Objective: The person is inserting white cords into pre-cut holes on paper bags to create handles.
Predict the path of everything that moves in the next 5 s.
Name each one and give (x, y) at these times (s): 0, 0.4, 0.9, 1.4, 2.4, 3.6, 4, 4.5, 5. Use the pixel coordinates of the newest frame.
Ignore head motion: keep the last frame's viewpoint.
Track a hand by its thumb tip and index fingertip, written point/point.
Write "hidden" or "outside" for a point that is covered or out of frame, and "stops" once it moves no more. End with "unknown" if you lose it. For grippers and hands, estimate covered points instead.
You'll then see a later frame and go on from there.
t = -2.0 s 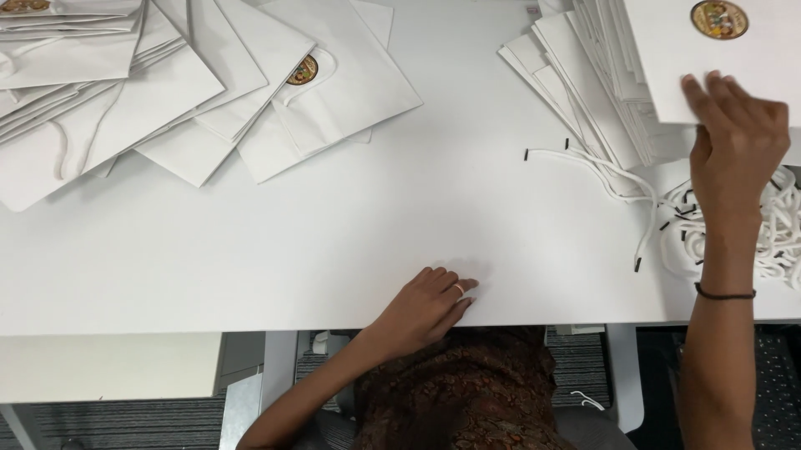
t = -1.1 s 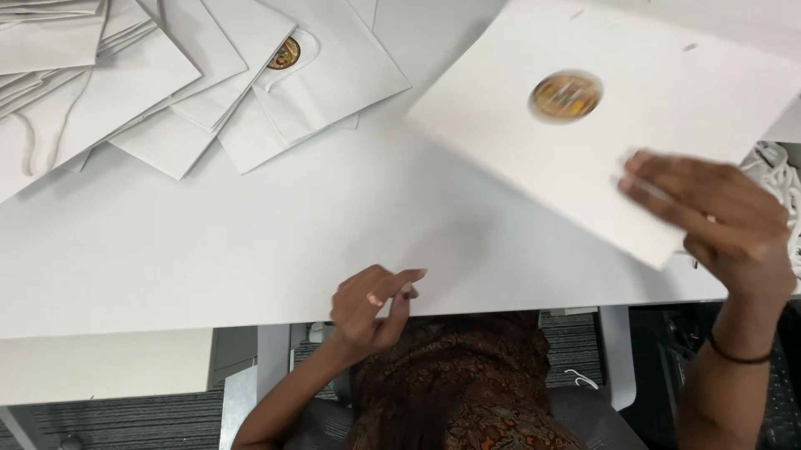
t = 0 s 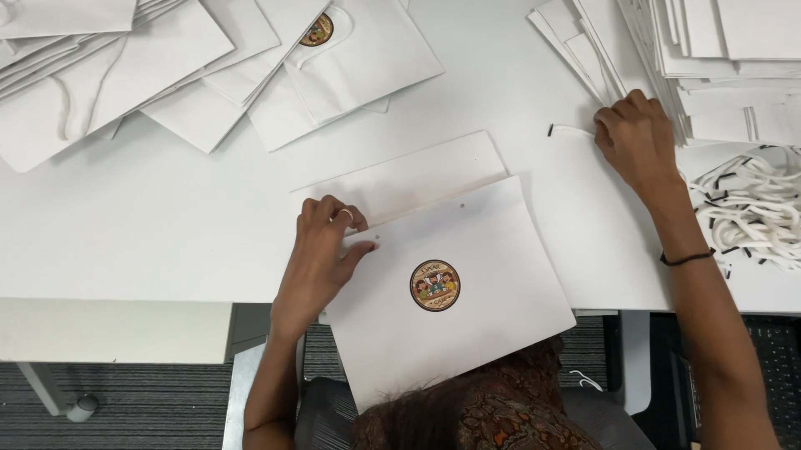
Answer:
white paper bag with round logo: (432, 269) (485, 270) (489, 267) (492, 265) (486, 260) (489, 268) (484, 284) (479, 288) (485, 268)
white cord with black tips: (607, 180) (564, 184) (531, 208) (533, 207) (529, 205) (541, 210) (514, 241) (479, 332) (485, 298)
left hand: (374, 246)/(361, 230) (429, 231)/(428, 226) (434, 239)/(442, 228) (441, 253)/(444, 236) (448, 269)/(454, 255) (447, 265)/(448, 258) (444, 250)/(441, 235) (440, 245)/(436, 227) (438, 237)/(424, 236)
right hand: (601, 126)/(601, 127) (515, 223)/(518, 220) (456, 259)/(457, 248) (456, 260)/(456, 248) (456, 247)/(438, 235) (463, 249)/(457, 243) (551, 251)/(531, 233) (639, 318)/(609, 296) (450, 315)/(452, 298)

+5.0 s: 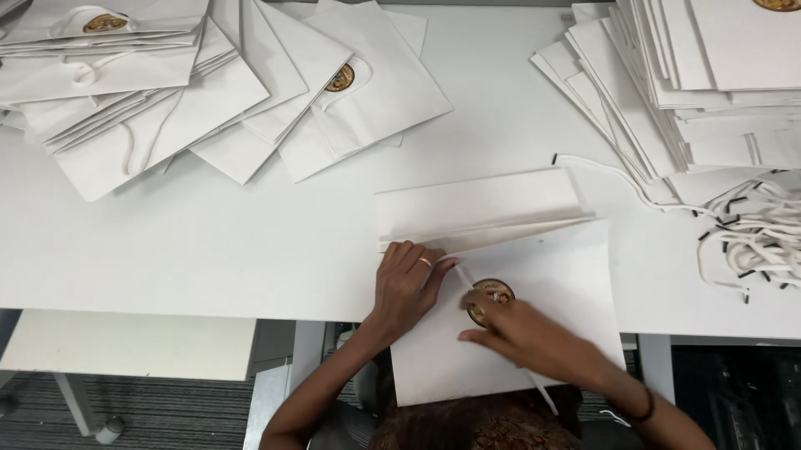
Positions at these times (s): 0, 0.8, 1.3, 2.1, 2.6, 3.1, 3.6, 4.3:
white paper bag with round logo: (498, 288) (499, 298) (502, 293) (480, 289) (480, 288) (482, 289) (488, 291) (492, 293)
white cord with black tips: (501, 319) (585, 315) (556, 302) (511, 280) (503, 278) (515, 279) (527, 311) (531, 327)
left hand: (453, 259)/(440, 259) (453, 267)/(447, 264) (468, 277)/(447, 269) (456, 266)/(434, 264) (460, 272)/(440, 272) (459, 288)/(448, 290) (461, 302)/(450, 306) (468, 304)/(455, 306)
right hand: (466, 334)/(468, 318) (610, 344)/(605, 349) unknown

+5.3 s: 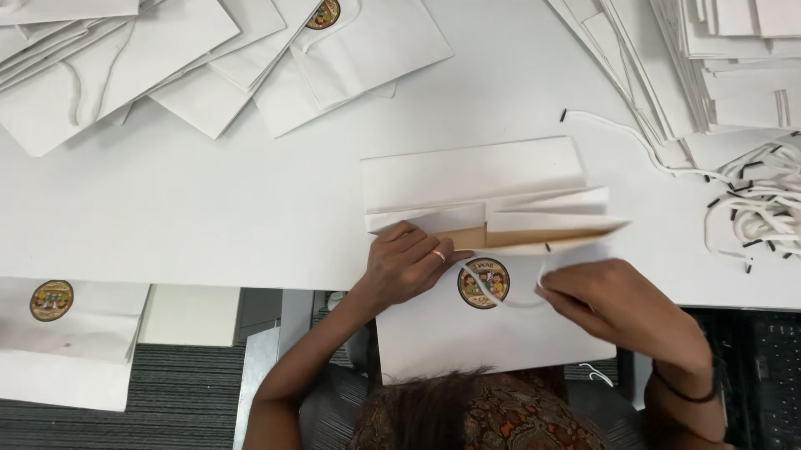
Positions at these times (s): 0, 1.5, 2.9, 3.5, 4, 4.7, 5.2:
white cord with black tips: (513, 304) (553, 313) (551, 309) (545, 311) (548, 307) (553, 308) (554, 304)
white cord with black tips: (648, 148) (575, 215) (563, 218) (582, 185) (577, 191) (564, 207) (531, 219)
left hand: (466, 255)/(446, 248) (491, 302)/(481, 287) (486, 299)/(475, 282) (482, 295)/(472, 282) (481, 291)/(474, 280) (481, 287)/(477, 277) (474, 288)/(472, 274)
right hand: (547, 288)/(557, 288) (487, 233)/(476, 232) (473, 227)/(475, 217) (632, 190)/(631, 195) unknown

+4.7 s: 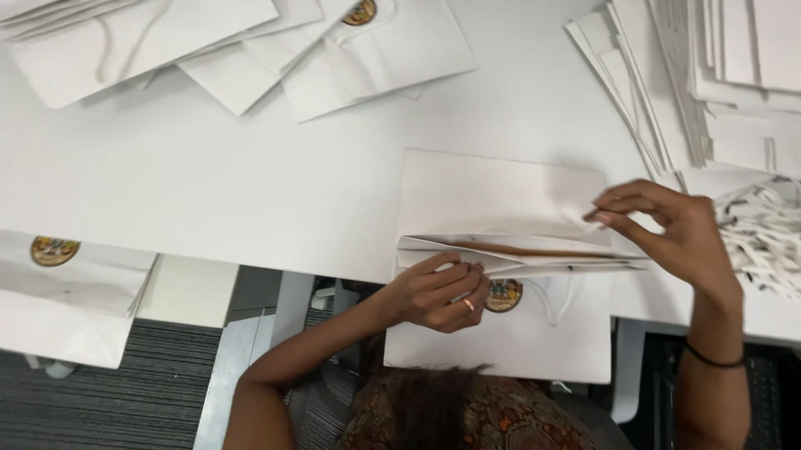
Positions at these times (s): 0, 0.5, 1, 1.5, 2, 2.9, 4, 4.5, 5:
white paper bag with round logo: (504, 269) (513, 258) (505, 258) (506, 259) (515, 260) (517, 275) (316, 32) outside outside
white cord with black tips: (552, 319) (562, 312) (557, 316) (559, 315) (567, 312) (567, 308) outside outside outside
white cord with black tips: (569, 222) (535, 231) (523, 235) (519, 236) (521, 237) hidden hidden hidden hidden
white paper bag with round logo: (778, 40) (778, 40) (778, 40) (778, 40) (778, 40) (778, 40) (778, 40) (778, 40) (768, 88)
left hand: (482, 293)/(480, 282) (475, 293)/(475, 279) (475, 294)/(475, 280) (474, 292)/(474, 279) (474, 295)/(474, 280) (459, 269)/(467, 253) (283, 125)/(304, 130) (462, 238)/(462, 211) (478, 247)/(481, 209)
right hand: (606, 216)/(601, 204) (578, 237)/(573, 230) (588, 244)/(575, 235) (582, 244)/(567, 238) (582, 267)/(553, 243) (579, 250)/(565, 228) unknown

